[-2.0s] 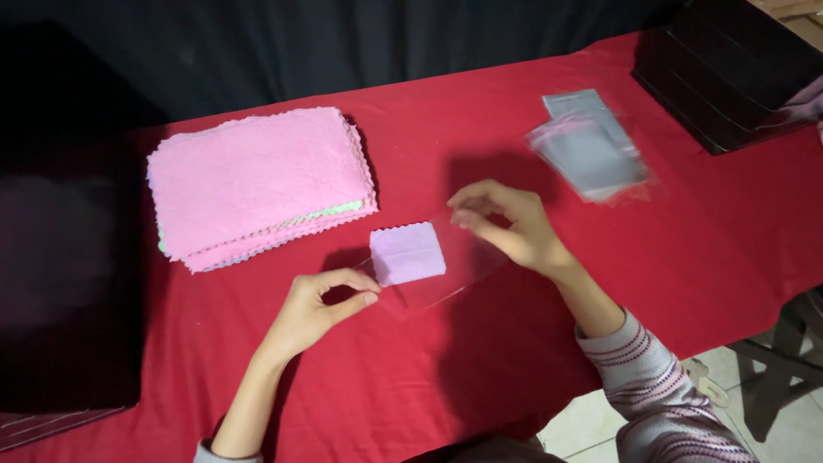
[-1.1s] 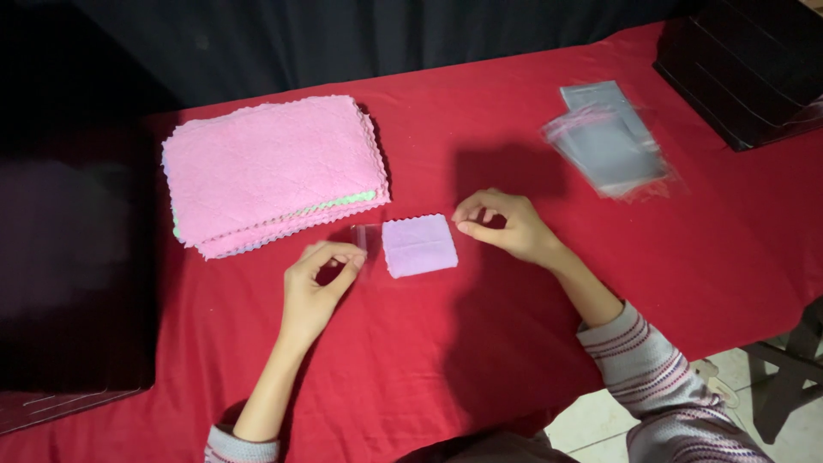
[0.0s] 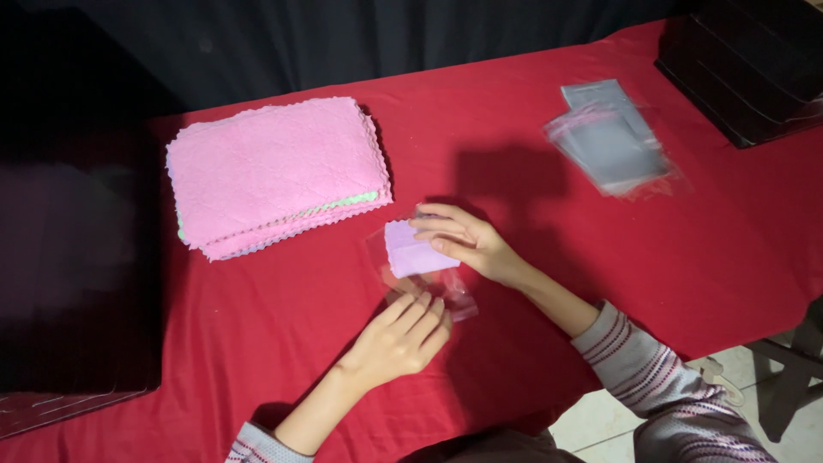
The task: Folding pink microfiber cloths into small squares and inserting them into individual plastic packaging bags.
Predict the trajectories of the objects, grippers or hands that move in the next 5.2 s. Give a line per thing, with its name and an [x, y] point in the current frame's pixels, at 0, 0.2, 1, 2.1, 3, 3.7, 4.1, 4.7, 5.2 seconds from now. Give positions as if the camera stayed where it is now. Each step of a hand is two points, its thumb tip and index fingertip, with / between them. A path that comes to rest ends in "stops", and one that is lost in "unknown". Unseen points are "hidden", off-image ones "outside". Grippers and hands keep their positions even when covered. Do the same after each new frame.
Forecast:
folded lavender cloth: [417, 250] [417, 250] [436, 227] [479, 208] stops
clear plastic bag: [420, 266] [409, 262] [405, 268] [380, 260] [387, 242] [395, 219] [397, 224] [388, 230] [388, 230]
left hand: [435, 322]/[444, 316] [430, 315]/[435, 313] [422, 309]/[420, 288] [397, 276]/[398, 271] [415, 260]/[413, 246] [381, 213]/[385, 201] [389, 216]/[389, 191] [401, 254]/[389, 190] [398, 252]/[393, 195]
right hand: [435, 244]/[422, 210] [449, 220]/[436, 187] [451, 227]/[451, 209] [419, 286]/[423, 237] [409, 278]/[405, 257] [424, 259]/[408, 234] [422, 262]/[399, 240] [412, 270]/[399, 239] [415, 269]/[402, 228]

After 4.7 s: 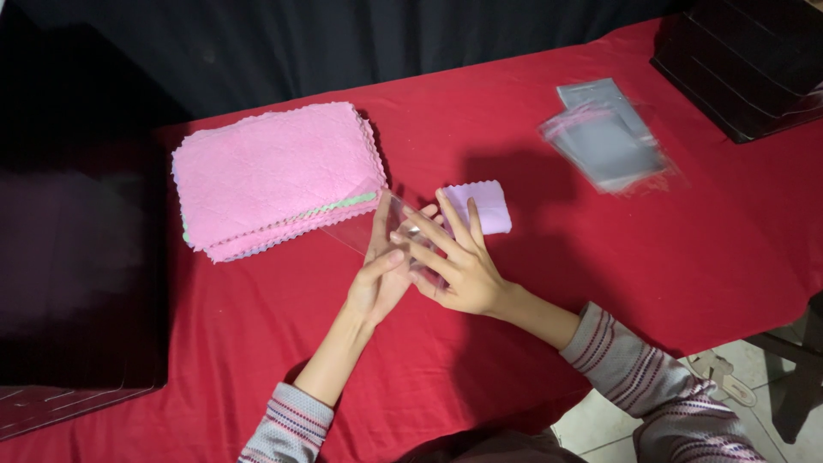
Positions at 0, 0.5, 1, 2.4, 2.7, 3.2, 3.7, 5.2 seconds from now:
folded lavender cloth: [476, 208] [476, 208] [476, 208] [472, 209] [472, 210] [472, 210] [470, 210] [469, 270]
left hand: [399, 254]/[388, 193] [396, 253]/[391, 197] [393, 247]/[394, 198] [354, 232]/[376, 193] [357, 232]/[376, 194] [357, 232]/[376, 194] [358, 230]/[377, 193] [384, 250]/[366, 193]
right hand: [410, 271]/[397, 240] [413, 269]/[399, 229] [410, 270]/[403, 236] [471, 208]/[467, 179] [457, 235]/[443, 202] [465, 242]/[450, 220] [466, 230]/[457, 198] [462, 260]/[455, 262]

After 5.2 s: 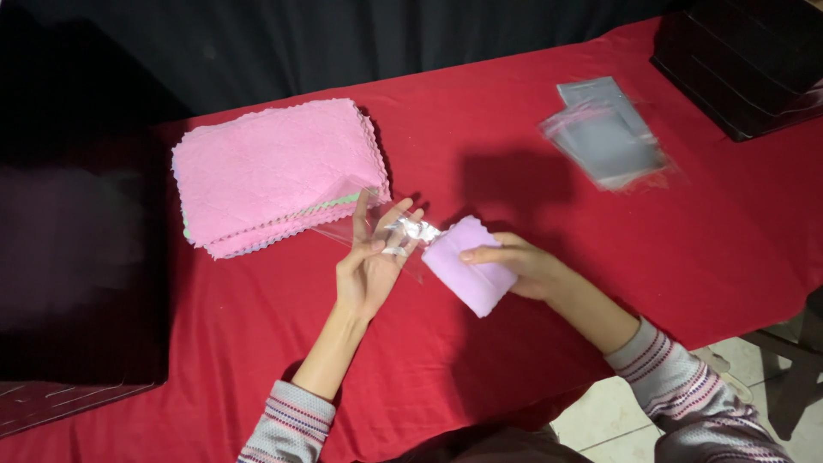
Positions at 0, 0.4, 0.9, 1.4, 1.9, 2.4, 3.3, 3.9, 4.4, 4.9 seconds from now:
folded lavender cloth: [469, 266] [452, 267] [451, 251] [438, 270] [440, 277] [437, 277] [434, 281] [436, 269] [418, 264] [415, 262]
clear plastic bag: [375, 229] [371, 226] [375, 228] [370, 228] [365, 227] [367, 231] [367, 234] [378, 239] [381, 244] [386, 247]
left hand: [385, 246]/[367, 189] [399, 263]/[364, 186] [406, 270]/[360, 187] [395, 272]/[360, 187] [393, 270]/[361, 186] [395, 269]/[367, 189] [391, 268]/[363, 191] [397, 262]/[379, 195] [384, 255]/[382, 198] [391, 254]/[392, 198]
right hand: [463, 257]/[456, 259] [441, 253]/[435, 258] [444, 249]/[435, 238] [433, 256]/[427, 245] [438, 258]/[434, 247] [437, 259]/[440, 232] [437, 268]/[422, 243] [449, 261]/[454, 230] [444, 294]/[433, 266] [443, 298]/[419, 265]

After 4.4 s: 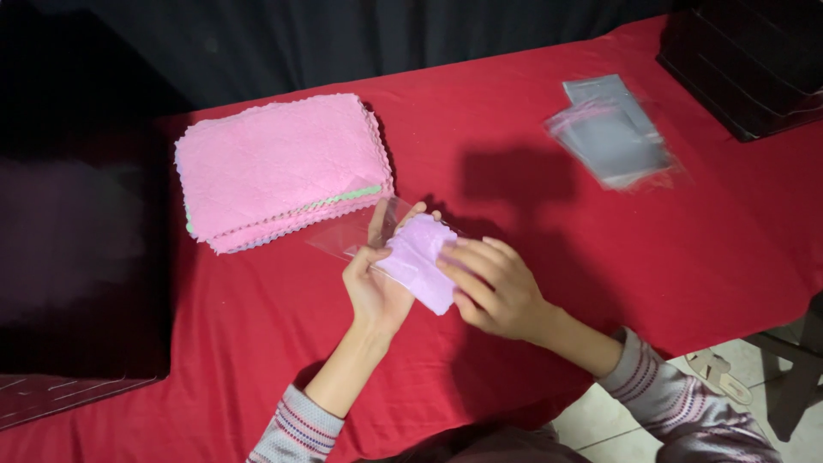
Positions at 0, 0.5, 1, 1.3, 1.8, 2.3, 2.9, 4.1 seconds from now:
folded lavender cloth: [423, 262] [421, 261] [421, 255] [413, 248] [407, 240] [402, 238] [402, 235] [422, 231]
clear plastic bag: [386, 242] [391, 245] [397, 247] [400, 247] [407, 247] [405, 245] [404, 242] [427, 248]
left hand: [389, 254]/[387, 195] [395, 253]/[397, 196] [389, 240]/[398, 192] [374, 230]/[397, 191] [364, 215]/[410, 201] [356, 215]/[400, 199] [350, 213]/[404, 198] [399, 233]/[418, 218]
right hand: [449, 294]/[438, 265] [448, 297]/[424, 263] [449, 308]/[431, 267] [441, 301]/[416, 258] [434, 295]/[411, 256] [421, 303]/[398, 260] [417, 299]/[398, 256] [444, 239]/[445, 214]

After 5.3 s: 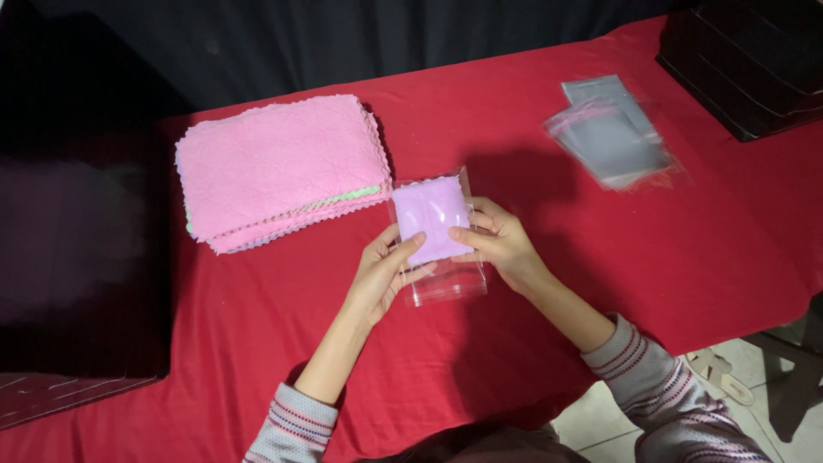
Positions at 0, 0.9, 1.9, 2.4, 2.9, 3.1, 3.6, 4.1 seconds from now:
folded lavender cloth: [432, 221] [211, 208] hidden hidden hidden hidden hidden hidden
clear plastic bag: [437, 238] [215, 227] hidden hidden hidden hidden hidden hidden
pink microfiber cloth: [282, 165] [282, 165] [282, 165] [282, 165] [282, 165] [282, 165] [282, 165] [263, 158]
left hand: [423, 236]/[420, 219] [200, 242]/[188, 211] unknown
right hand: [449, 234]/[452, 205] [439, 255]/[428, 235] [433, 268]/[425, 240] [435, 266]/[425, 237] [436, 260]/[423, 247] [436, 253]/[423, 243] [384, 124]/[375, 112] [350, 112]/[357, 103]

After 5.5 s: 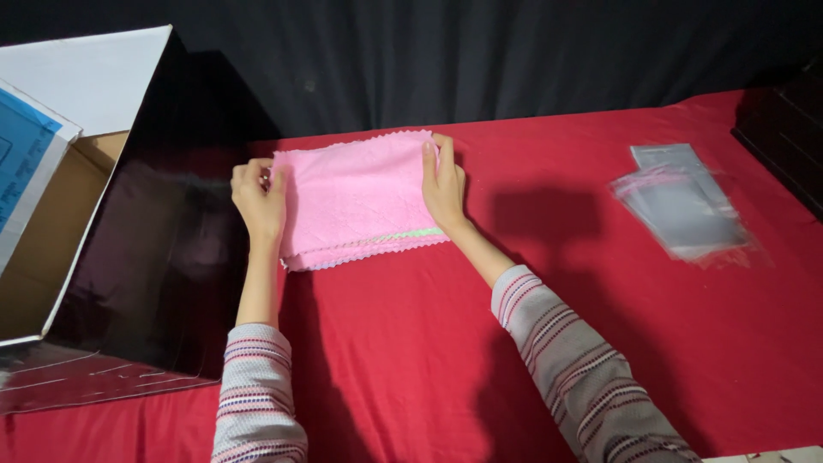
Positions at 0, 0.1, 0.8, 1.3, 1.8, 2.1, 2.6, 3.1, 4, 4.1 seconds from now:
pink microfiber cloth: [359, 192] [356, 191] [362, 195] [480, 338] [491, 302] stops
left hand: [280, 167]/[274, 167] [274, 165]/[268, 163] [255, 178]/[252, 173] [356, 287]/[357, 281] [406, 257]/[400, 259] [405, 258]/[399, 257] [404, 260]/[396, 260] [473, 301]/[468, 263] [433, 312]/[429, 279] [473, 353]/[470, 314]
right hand: [428, 149]/[430, 139] [428, 149]/[430, 141] [455, 159]/[459, 150] [595, 284]/[600, 277] [566, 253]/[566, 252] [561, 252]/[564, 252] [557, 254]/[562, 252] [497, 297]/[489, 272] [523, 293]/[527, 257] [495, 310]/[489, 277]

